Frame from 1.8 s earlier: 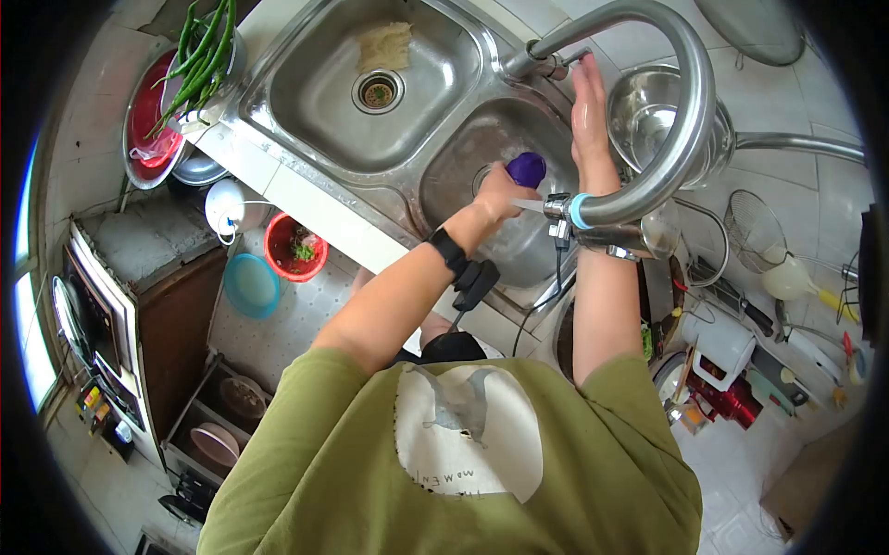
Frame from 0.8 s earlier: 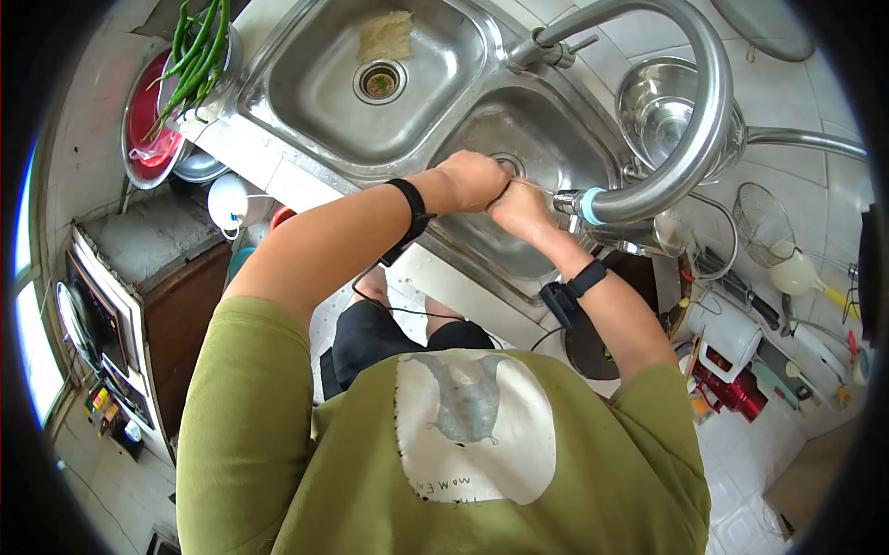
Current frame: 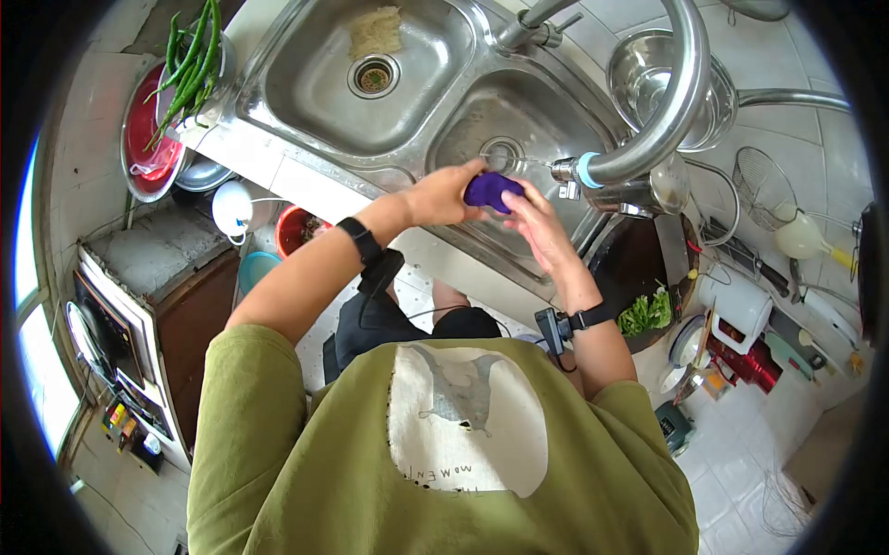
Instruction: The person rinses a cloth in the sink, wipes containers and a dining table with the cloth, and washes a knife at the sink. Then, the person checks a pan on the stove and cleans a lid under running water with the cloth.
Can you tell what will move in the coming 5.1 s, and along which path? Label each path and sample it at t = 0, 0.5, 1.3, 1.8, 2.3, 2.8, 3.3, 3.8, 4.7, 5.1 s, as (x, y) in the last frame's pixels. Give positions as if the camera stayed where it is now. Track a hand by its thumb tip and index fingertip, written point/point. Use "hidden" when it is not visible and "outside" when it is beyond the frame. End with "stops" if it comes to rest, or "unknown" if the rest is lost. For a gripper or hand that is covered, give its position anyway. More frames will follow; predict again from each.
purple cloth: (492, 191) (270, 138) (288, 121) (244, 157) (361, 233) (483, 282) (523, 287) (536, 288) (435, 77) (414, 124)
left hand: (484, 210)/(491, 181) (271, 149)/(264, 120) (282, 125)/(273, 122) (214, 149)/(194, 134) (362, 229)/(351, 185) (407, 201)/(406, 171) (413, 198)/(411, 172) (413, 195)/(409, 168) (393, 186)/(384, 147) (404, 181)/(406, 135)
right hand: (510, 191)/(502, 187) (421, 189)/(420, 166) (432, 205)/(425, 189) (447, 197)/(442, 181) (362, 195)/(356, 172) (460, 301)/(472, 270) (488, 277)/(516, 254) (517, 299)/(542, 277) (427, 92)/(431, 65) (564, 114)/(556, 103)

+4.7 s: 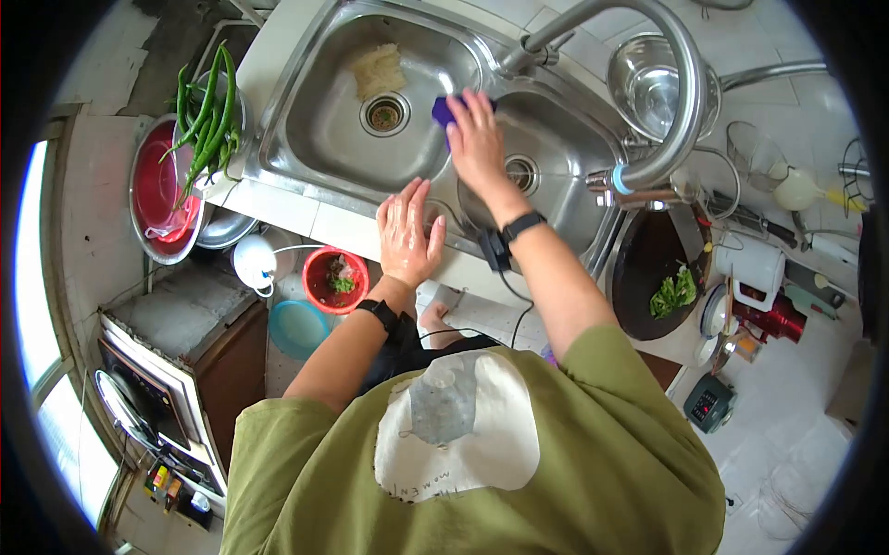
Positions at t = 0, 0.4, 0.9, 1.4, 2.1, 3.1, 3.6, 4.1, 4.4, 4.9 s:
purple cloth: (456, 110) (448, 157) (464, 149) (470, 153) (466, 157) (466, 156) (466, 156) (466, 153) (466, 151) (524, 179)
steel gooseneck faucet: (686, 58) (678, 55) (664, 40) (665, 35) (665, 35) (665, 35) (665, 35) (665, 35) (660, 27) (659, 29)
steel ladle pot with purple handle: (663, 86) (663, 86) (663, 86) (663, 86) (691, 126) (705, 135) (680, 94) stops
left hand: (438, 217)/(425, 182) (448, 211)/(444, 168) (465, 186)/(479, 160) (468, 187)/(482, 159) (464, 195)/(476, 172) unknown
right hand: (450, 124)/(450, 98) (577, 127)/(566, 118) (505, 106)/(488, 95) (692, 161)/(687, 147) (795, 91)/(793, 92) (797, 82)/(794, 99) (767, 104)/(765, 107) (581, 100)/(576, 84) (556, 57)/(560, 31) (558, 55)/(549, 35)

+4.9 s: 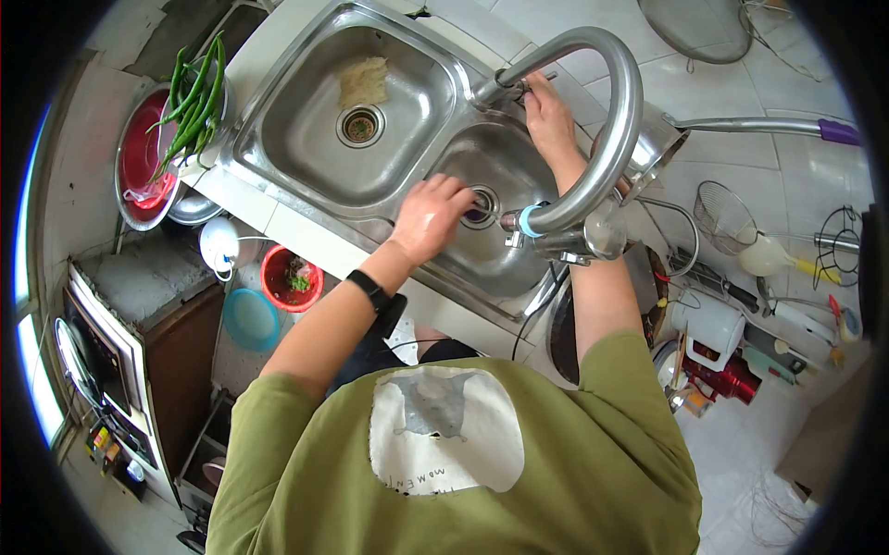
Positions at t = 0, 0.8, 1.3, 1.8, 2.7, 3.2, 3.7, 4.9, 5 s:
purple cloth: (469, 212) (451, 212) (464, 231) (473, 213) (478, 231) (470, 208) (463, 222) (463, 247) (466, 244)
left hand: (461, 211)/(468, 203) (455, 196)/(460, 192) (477, 185)/(476, 188) (480, 186)/(482, 195) (473, 224)/(471, 213) (470, 194)/(481, 199) (449, 193)/(465, 193) (451, 224)/(453, 228) (446, 225)/(450, 229)
right hand: (530, 94)/(525, 72) (444, 162)/(445, 173) (466, 203)/(467, 187) (440, 223)/(449, 223) (527, 141)/(536, 131) (488, 195)/(471, 199) (462, 191)/(468, 195) (476, 195)/(470, 207) (472, 201)/(462, 208)

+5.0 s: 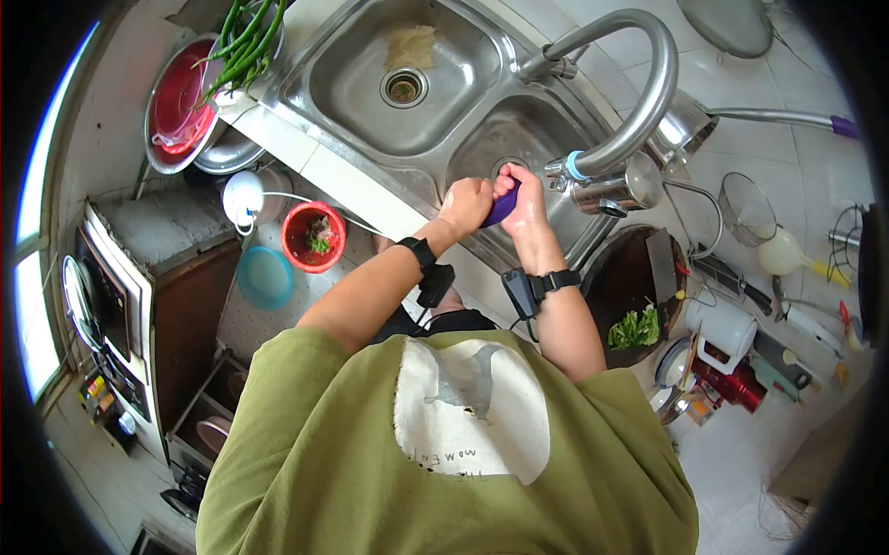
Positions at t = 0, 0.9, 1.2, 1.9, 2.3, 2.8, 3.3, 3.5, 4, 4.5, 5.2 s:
purple cloth: (501, 204) (543, 328) (549, 464) outside outside outside outside outside outside outside (631, 551)
left hand: (483, 183)/(486, 190) (503, 304)/(530, 295) (545, 422)/(548, 421) (495, 535)/(497, 537) (522, 539)/(521, 539) outside outside outside outside (593, 553)/(595, 550) (629, 537)/(630, 536)
right hand: (511, 162)/(502, 168) (549, 285)/(552, 276) (548, 433)/(549, 422) (517, 518)/(522, 512) (524, 526)/(527, 526) outside outside outside/(517, 554) outside outside/(595, 552) (628, 544)/(628, 542)

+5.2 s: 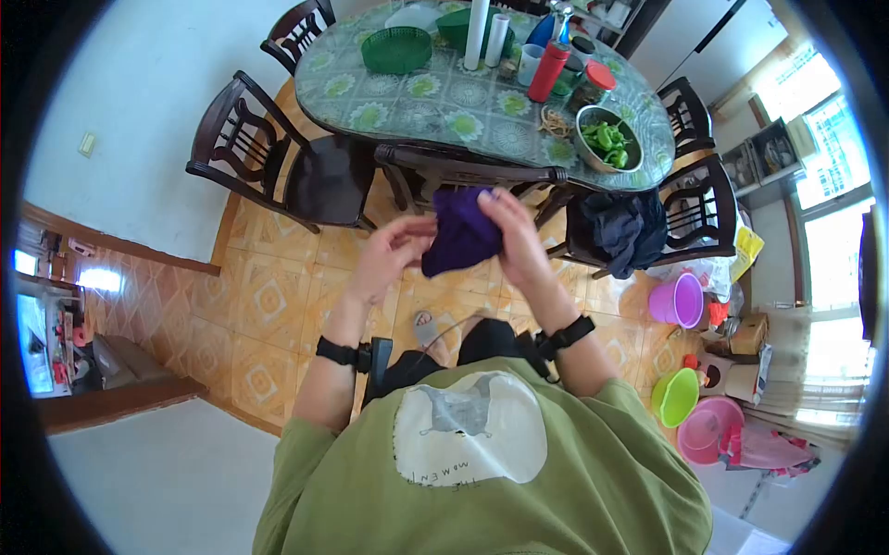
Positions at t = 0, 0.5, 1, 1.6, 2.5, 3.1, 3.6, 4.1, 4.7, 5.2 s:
purple cloth: (463, 230) (447, 93) (388, 95) (420, 71) stops
green perforated basket: (397, 50) (397, 50) (397, 50) (397, 50) (378, 70) (375, 76) (380, 69) (385, 68) (369, 73) (374, 70)
green perforated basket: (472, 31) (472, 31) (472, 31) (472, 31) (471, 29) (397, 81) (385, 73) (389, 71) (372, 76) (376, 73)
left hand: (426, 243)/(431, 225) (354, 114)/(359, 111) (354, 87)/(357, 85) (371, 61)/(375, 52) (346, 71)/(338, 65) (335, 65)/(336, 70) (337, 55)/(336, 57) (348, 53)/(343, 56) (335, 60)/(336, 69) (341, 51)/(337, 64)
right hand: (483, 197)/(475, 199) (468, 95)/(471, 81) (388, 108)/(385, 91) (434, 56)/(436, 47) (446, 25)/(445, 23) (417, 47)/(417, 51) (402, 51)/(413, 43) (412, 44)/(416, 36) (451, 44)/(470, 54) (488, 45)/(509, 45)

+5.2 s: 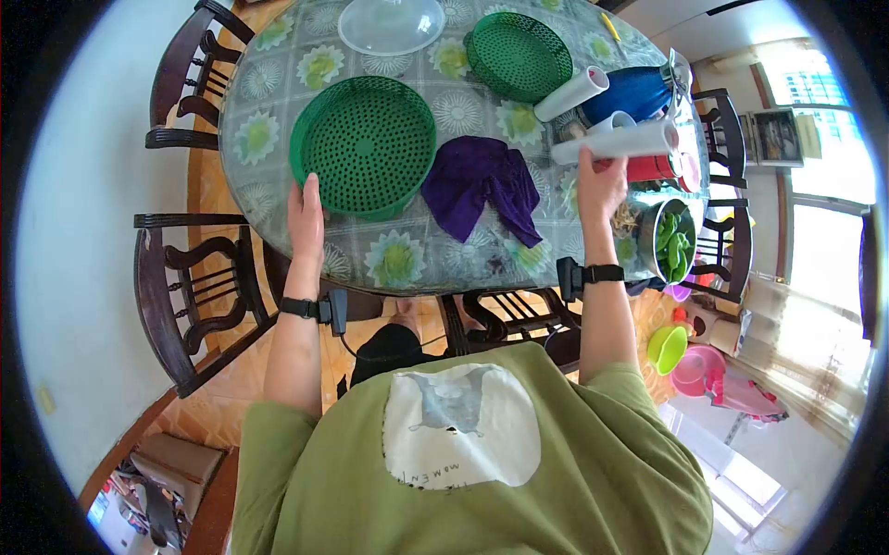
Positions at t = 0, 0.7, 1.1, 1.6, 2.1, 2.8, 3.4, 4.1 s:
purple cloth: (479, 187) (479, 187) (479, 187) (479, 187) (479, 187) (479, 187) (479, 187) (499, 169)
green perforated basket: (363, 153) (380, 137) (380, 134) (361, 168) (371, 135) (371, 127) (369, 126) (371, 136)
green perforated basket: (363, 146) (380, 129) (380, 128) (354, 160) (368, 128) (368, 123) (367, 123) (370, 132)
green perforated basket: (518, 57) (518, 57) (512, 50) (379, 106) (353, 120) (350, 115) (344, 112) (360, 125)
left hand: (311, 174)/(299, 171) (313, 162)/(318, 153) (312, 167)/(316, 160) (294, 160)/(308, 146) (290, 153)/(310, 138) (306, 148)/(303, 134) (308, 154)/(306, 145) (318, 163)/(308, 141)
right hand: (583, 147)/(610, 146) (540, 164)/(546, 168) (498, 86)/(508, 75) (478, 116)/(466, 107) (465, 128)/(446, 127) (438, 39)/(430, 23) (415, 18)/outside (482, 164)/(490, 135)

